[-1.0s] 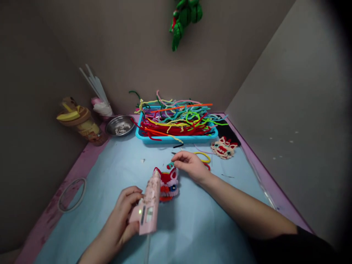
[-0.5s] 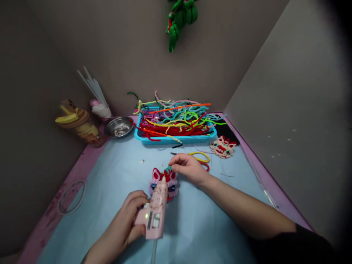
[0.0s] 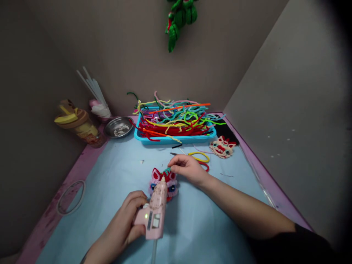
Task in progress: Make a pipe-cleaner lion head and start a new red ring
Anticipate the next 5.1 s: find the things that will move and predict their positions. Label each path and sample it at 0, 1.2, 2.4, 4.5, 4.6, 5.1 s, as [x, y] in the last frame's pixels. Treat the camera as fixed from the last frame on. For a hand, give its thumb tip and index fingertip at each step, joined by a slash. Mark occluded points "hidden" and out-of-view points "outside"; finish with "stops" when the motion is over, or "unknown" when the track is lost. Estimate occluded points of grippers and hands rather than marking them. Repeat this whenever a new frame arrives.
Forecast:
pink hot glue gun: [156, 210] [113, 192] [94, 186] [102, 189] stops
small teal pipe-cleaner horn: [167, 171] [168, 170] [163, 179] [162, 184] stops
left hand: [143, 233]/[149, 204] [109, 206]/[107, 189] [93, 192]/[85, 186] [86, 201]/[88, 201] [75, 205]/[78, 201] [82, 216]/[80, 208]
right hand: [169, 169]/[170, 167] [172, 166]/[170, 165] [165, 174]/[161, 177] [166, 181]/[159, 182] [165, 181]/[159, 183] [167, 179]/[159, 179]

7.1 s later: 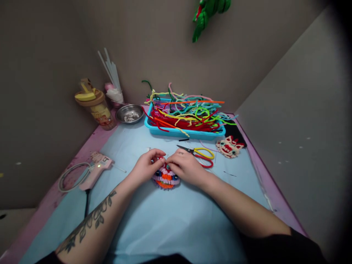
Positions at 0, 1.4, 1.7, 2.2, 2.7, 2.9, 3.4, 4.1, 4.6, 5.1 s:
pink and purple pipe-cleaner lion head: [167, 176] [166, 176] [167, 176] [166, 177] [166, 178] [166, 176] [166, 176] [172, 167] [179, 162] [186, 162]
small teal pipe-cleaner horn: [167, 166] [168, 167] [169, 165] [168, 167] [168, 167] [170, 165] [170, 165] [173, 153] [175, 150] [185, 147]
left hand: [166, 159]/[165, 156] [165, 162]/[164, 158] [163, 161]/[164, 157] [164, 161]/[164, 159] [164, 161]/[165, 159] [158, 156]/[161, 155] [153, 166]/[155, 159] [168, 179]/[167, 156] [174, 174]/[172, 154] [185, 182]/[174, 155]
right hand: [170, 163]/[165, 166] [170, 161]/[169, 166] [175, 156]/[169, 157] [169, 161]/[169, 165] [169, 162]/[167, 164] [175, 154]/[169, 154] [185, 177]/[185, 164] [190, 179]/[193, 156] [187, 187]/[187, 157] [188, 177]/[192, 158]

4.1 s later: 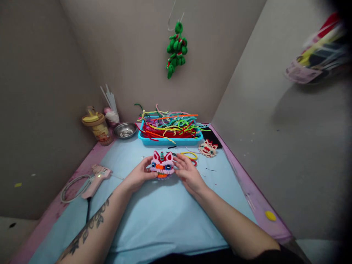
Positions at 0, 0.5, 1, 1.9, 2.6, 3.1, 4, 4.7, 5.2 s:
pink and purple pipe-cleaner lion head: [162, 166] [166, 159] [171, 159] [170, 168] [171, 170] [171, 169] [171, 169] [170, 169] [174, 162]
small teal pipe-cleaner horn: [162, 155] [162, 151] [169, 148] [159, 164] [159, 166] [159, 168] [159, 167] [159, 166] [169, 154]
left hand: [159, 175]/[158, 158] [163, 169]/[161, 156] [171, 173]/[162, 156] [160, 167]/[160, 163] [162, 170]/[162, 169] [161, 170]/[157, 163] [161, 170]/[156, 159] [160, 168]/[155, 156] [167, 170]/[153, 154]
right hand: [176, 173]/[177, 156] [172, 174]/[171, 155] [174, 170]/[176, 156] [170, 179]/[170, 162] [172, 181]/[170, 162] [172, 181]/[170, 163] [175, 182]/[170, 162] [173, 182]/[169, 162] [178, 170]/[178, 157]

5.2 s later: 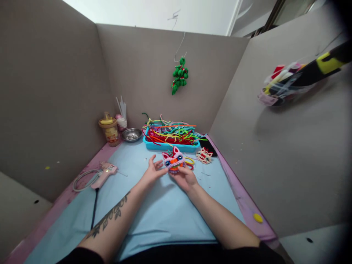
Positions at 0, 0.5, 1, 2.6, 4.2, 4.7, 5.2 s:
pink and purple pipe-cleaner lion head: [174, 161] [171, 160] [168, 167] [166, 169] [151, 158] [152, 159] [158, 163]
small teal pipe-cleaner horn: [171, 154] [171, 151] [177, 162] [175, 165] [154, 151] [156, 151] [163, 157]
left hand: [168, 167]/[156, 155] [171, 168]/[159, 154] [168, 167]/[159, 155] [167, 166]/[165, 161] [146, 155]/[147, 150] [148, 156]/[149, 150] unknown
right hand: [177, 168]/[178, 158] [171, 170]/[171, 161] [180, 163]/[179, 157] [175, 166]/[174, 165] [178, 184]/[172, 172] [182, 174]/[176, 158] [180, 166]/[179, 164]

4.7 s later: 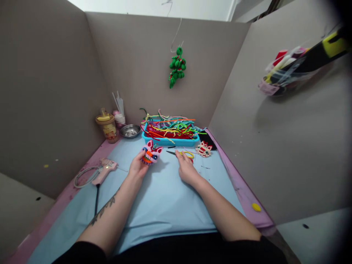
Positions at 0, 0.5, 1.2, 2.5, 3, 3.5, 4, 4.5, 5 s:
pink and purple pipe-cleaner lion head: [151, 154] [156, 158] [165, 163] [165, 161] [165, 159] [170, 161] stops
small teal pipe-cleaner horn: [155, 147] [162, 152] [173, 159] [172, 157] [167, 157] [170, 159] [170, 158] [172, 156] [172, 156]
right hand: [181, 167]/[175, 153] [179, 160]/[178, 158] [176, 161]/[176, 162] [174, 166]/[178, 156] [179, 161]/[174, 155] [180, 167]/[173, 155] [181, 167]/[172, 155] [176, 164]/[173, 153] [176, 164]/[172, 154]

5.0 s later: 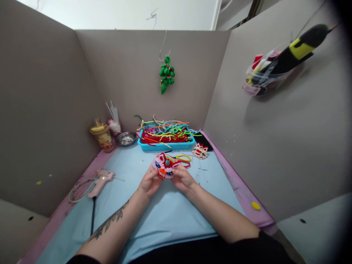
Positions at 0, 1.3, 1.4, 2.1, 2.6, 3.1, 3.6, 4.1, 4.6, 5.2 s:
left hand: [160, 169]/[162, 157] [163, 167]/[161, 160] [163, 167]/[161, 160] [163, 167]/[163, 161] [162, 167]/[162, 160] [163, 167]/[164, 161] [163, 167]/[165, 161] [156, 162]/[158, 158] stops
right hand: [171, 170]/[168, 160] [175, 162]/[173, 163] [174, 162]/[173, 164] [174, 163]/[173, 164] [175, 161]/[173, 160] [174, 161]/[173, 161] [174, 162]/[174, 164] [175, 159]/[174, 160] [173, 162]/[175, 166] [171, 162]/[174, 165]

